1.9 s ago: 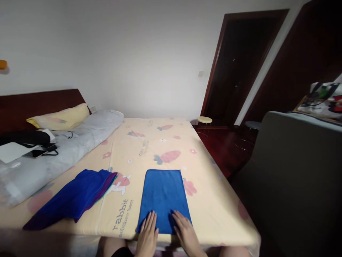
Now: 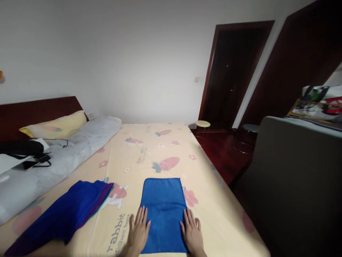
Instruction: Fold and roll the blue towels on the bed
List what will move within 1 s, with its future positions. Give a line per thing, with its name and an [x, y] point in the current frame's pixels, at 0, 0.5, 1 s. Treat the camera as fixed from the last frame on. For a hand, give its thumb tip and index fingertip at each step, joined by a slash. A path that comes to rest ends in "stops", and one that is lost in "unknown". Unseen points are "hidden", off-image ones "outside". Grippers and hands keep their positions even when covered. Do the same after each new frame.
blue towel: [164, 213] [164, 207] [163, 204]
left hand: [148, 220]/[147, 208] [156, 207]/[157, 196] [161, 203]/[163, 193]
right hand: [180, 221]/[184, 210] [166, 209]/[165, 198] [163, 203]/[161, 193]

